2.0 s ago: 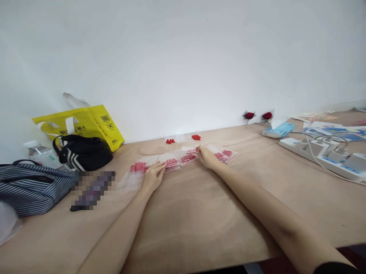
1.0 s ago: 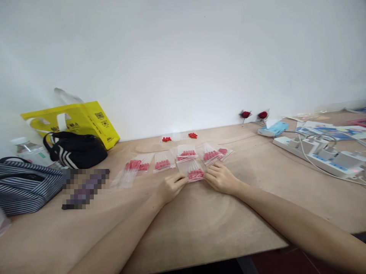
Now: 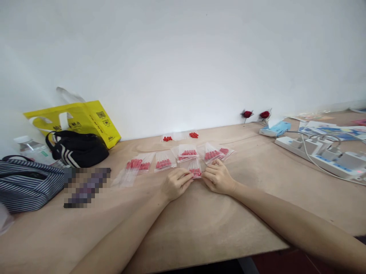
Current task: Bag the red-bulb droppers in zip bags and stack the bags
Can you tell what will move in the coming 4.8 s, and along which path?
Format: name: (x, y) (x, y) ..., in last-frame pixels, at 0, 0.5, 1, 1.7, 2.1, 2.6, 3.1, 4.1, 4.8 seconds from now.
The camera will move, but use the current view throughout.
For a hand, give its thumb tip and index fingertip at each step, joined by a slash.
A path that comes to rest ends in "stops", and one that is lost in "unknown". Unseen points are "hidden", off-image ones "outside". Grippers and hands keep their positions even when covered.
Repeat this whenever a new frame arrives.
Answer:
zip bag of red-bulb droppers: (194, 170) (194, 169) (193, 168) (194, 167) (193, 167) (194, 167) (195, 168) (197, 171) (190, 146)
left hand: (192, 180)/(195, 177) (194, 178)/(196, 179) (192, 177)/(196, 177) (193, 175)/(196, 175) (194, 176)/(195, 177) (188, 175)/(191, 174) (192, 176)/(196, 176) (174, 174)/(176, 166) (159, 171)/(166, 164)
right hand: (203, 176)/(204, 179) (200, 176)/(199, 178) (201, 174)/(197, 176) (199, 172)/(197, 174) (199, 175)/(198, 178) (201, 173)/(199, 173) (199, 174)/(198, 176) (206, 176)/(209, 179) (197, 145)/(197, 147)

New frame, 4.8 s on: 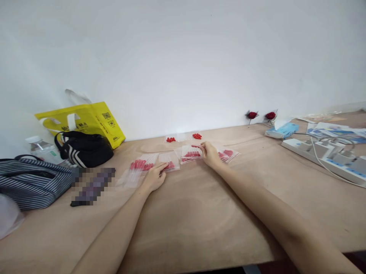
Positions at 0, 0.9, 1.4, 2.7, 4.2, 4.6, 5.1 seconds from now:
zip bag of red-bulb droppers: (168, 162) (195, 178) (195, 175) (195, 173) (183, 176) (184, 174) (166, 162)
left hand: (163, 171)/(170, 165) (197, 196)/(198, 178) (187, 185)/(189, 183) (186, 182)/(187, 182) (174, 183)/(178, 184) (185, 189)/(189, 177) (165, 170)/(168, 170)
right hand: (201, 146)/(200, 148) (206, 183)/(206, 184) (208, 180)/(209, 181) (210, 175)/(210, 177) (218, 170)/(220, 173) (209, 179)/(214, 179) (210, 180)/(215, 181)

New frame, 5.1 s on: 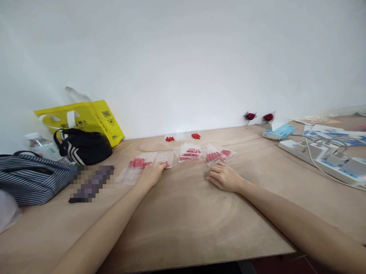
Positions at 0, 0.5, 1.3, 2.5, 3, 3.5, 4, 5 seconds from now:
zip bag of red-bulb droppers: (134, 168) (136, 164) (187, 187) (192, 175) (191, 174) (191, 173) (192, 175) (197, 170)
left hand: (163, 168)/(166, 169) (143, 164)/(129, 159) (175, 188)/(185, 182) (194, 189)/(198, 177) (192, 184)/(198, 175) (192, 187)/(197, 175) (193, 187)/(197, 174) (187, 185)/(192, 181)
right hand: (207, 178)/(212, 179) (208, 178)/(213, 179) (206, 185)/(200, 174) (204, 188)/(204, 184) (200, 178)/(201, 177) (200, 174)/(201, 176) (201, 174)/(203, 178) (210, 177)/(206, 175)

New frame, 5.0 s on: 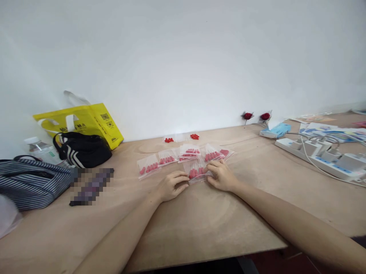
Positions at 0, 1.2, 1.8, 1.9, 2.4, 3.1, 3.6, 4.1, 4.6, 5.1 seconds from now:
zip bag of red-bulb droppers: (196, 170) (198, 170) (196, 170) (196, 170) (195, 170) (193, 171) (192, 173) (189, 170) (162, 151) (168, 155)
left hand: (187, 185)/(191, 182) (188, 185)/(191, 182) (188, 181)/(191, 181) (188, 181)/(191, 181) (188, 181)/(190, 182) (187, 181)/(191, 182) (183, 185)/(184, 187) (186, 178)/(191, 173) (163, 152)/(164, 148) (161, 168)/(160, 157)
right hand: (209, 177)/(205, 175) (215, 175)/(208, 170) (208, 175)/(206, 175) (209, 174)/(207, 176) (205, 175)/(205, 176) (197, 177)/(200, 180) (202, 178)/(209, 177) (203, 180)/(204, 174) (204, 177)/(204, 176) (205, 177)/(206, 177)

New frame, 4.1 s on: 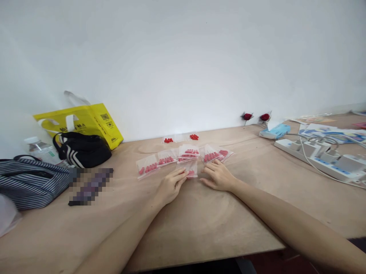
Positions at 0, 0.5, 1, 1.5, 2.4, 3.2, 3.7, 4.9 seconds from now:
zip bag of red-bulb droppers: (188, 170) (162, 151) (168, 155) stops
zip bag of red-bulb droppers: (148, 166) (149, 164) (151, 163) (155, 191) (193, 173) (192, 171) (192, 171) (189, 169)
left hand: (185, 178)/(190, 174) (162, 152)/(164, 148) (161, 168)/(160, 157) (153, 206)/(157, 189) (184, 183)/(190, 179) (184, 181)/(186, 180) (182, 180)/(184, 181) (193, 181)/(194, 182)
right hand: (202, 180)/(203, 175) (203, 178)/(203, 177) (204, 178)/(205, 177) (203, 177)/(204, 178) (202, 175)/(204, 177) (205, 176)/(201, 177) (205, 176)/(208, 181) (198, 178)/(199, 182)

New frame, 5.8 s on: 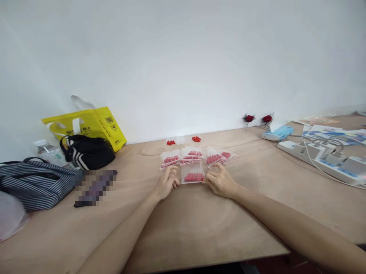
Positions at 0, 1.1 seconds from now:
zip bag of red-bulb droppers: (193, 174) (172, 155)
left hand: (176, 171)/(179, 171) (169, 152)/(167, 147)
right hand: (205, 180)/(207, 184) (219, 162)/(215, 162)

